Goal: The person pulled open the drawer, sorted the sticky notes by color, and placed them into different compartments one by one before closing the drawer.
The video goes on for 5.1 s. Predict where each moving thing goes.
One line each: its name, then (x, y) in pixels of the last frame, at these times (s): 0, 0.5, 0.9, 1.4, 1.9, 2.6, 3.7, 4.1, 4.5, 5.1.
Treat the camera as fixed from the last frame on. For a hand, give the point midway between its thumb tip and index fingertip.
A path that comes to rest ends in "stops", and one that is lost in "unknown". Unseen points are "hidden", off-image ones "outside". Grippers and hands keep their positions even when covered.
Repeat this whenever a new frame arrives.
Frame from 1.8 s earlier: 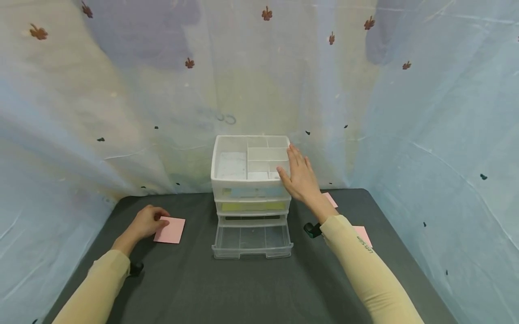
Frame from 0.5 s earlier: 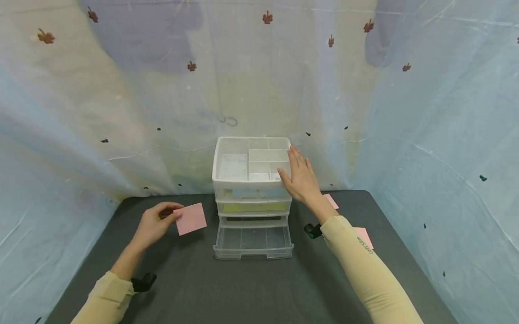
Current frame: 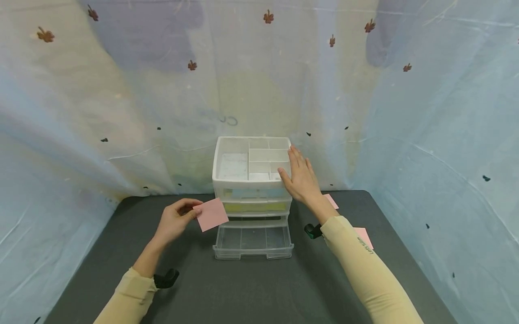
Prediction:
pink sticky note pad: (211, 214) (231, 218) (248, 223) (265, 231) (275, 239) stops
left hand: (197, 208) (218, 210) (237, 215) (257, 222) (268, 231) (267, 232) (266, 235) (262, 232) (250, 208) (222, 167)

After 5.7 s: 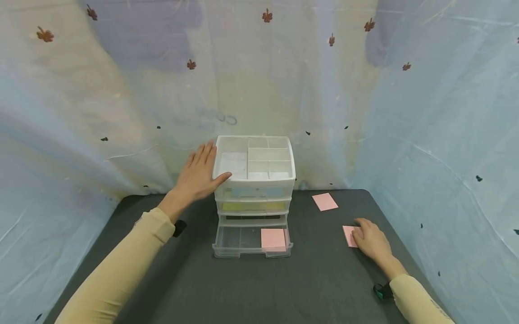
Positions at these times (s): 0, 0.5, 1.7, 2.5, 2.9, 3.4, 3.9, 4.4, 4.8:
pink sticky note pad: (354, 237) (353, 235) (356, 244) (355, 245) (344, 237) (320, 228) (298, 225) (278, 229) (265, 231)
right hand: (352, 226) (351, 230) (354, 236) (357, 234) (346, 227) (324, 219) (300, 216) (278, 219) (264, 223)

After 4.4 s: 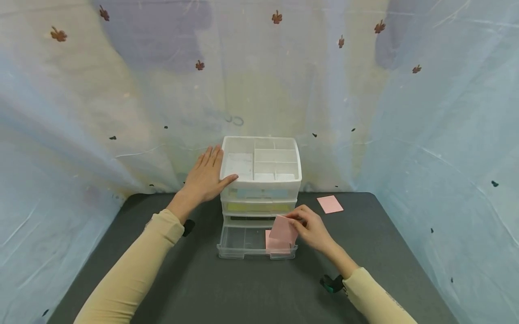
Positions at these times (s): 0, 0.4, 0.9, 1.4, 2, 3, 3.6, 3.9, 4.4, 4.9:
pink sticky note pad: (285, 230) (271, 232) (262, 237) stops
right hand: (284, 220) (269, 225) (259, 229) (254, 230) (255, 229) (258, 230) (279, 219) (295, 212) (318, 202) (327, 199)

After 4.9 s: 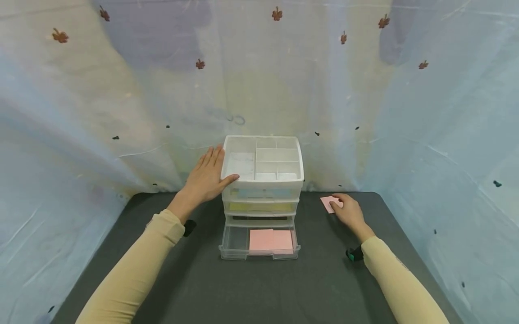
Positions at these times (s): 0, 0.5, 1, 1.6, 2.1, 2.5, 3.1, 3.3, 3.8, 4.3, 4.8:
pink sticky note pad: (332, 203) (332, 204) (331, 204) (329, 204) (330, 206) (328, 210) (330, 210) (330, 209) (324, 213) (309, 219) (287, 225)
right hand: (330, 199) (330, 202) (331, 202) (332, 202) (335, 203) (335, 205) (337, 206) (338, 207) (332, 210) (315, 215) (294, 221)

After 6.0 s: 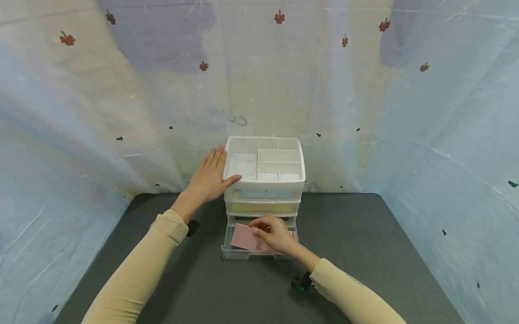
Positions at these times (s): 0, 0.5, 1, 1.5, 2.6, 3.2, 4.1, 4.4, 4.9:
right hand: (247, 230) (241, 230) (243, 230) (244, 234) (246, 228) (256, 235) (252, 260) stops

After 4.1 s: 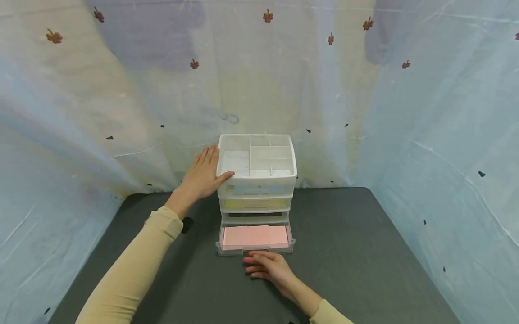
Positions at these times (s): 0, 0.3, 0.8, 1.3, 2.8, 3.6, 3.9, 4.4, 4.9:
clear plastic drawer: (255, 239) (255, 239) (255, 239) (255, 237) (255, 226) (255, 220) stops
right hand: (247, 256) (248, 254) (249, 253) (249, 250) (249, 234) (250, 224) (250, 221) stops

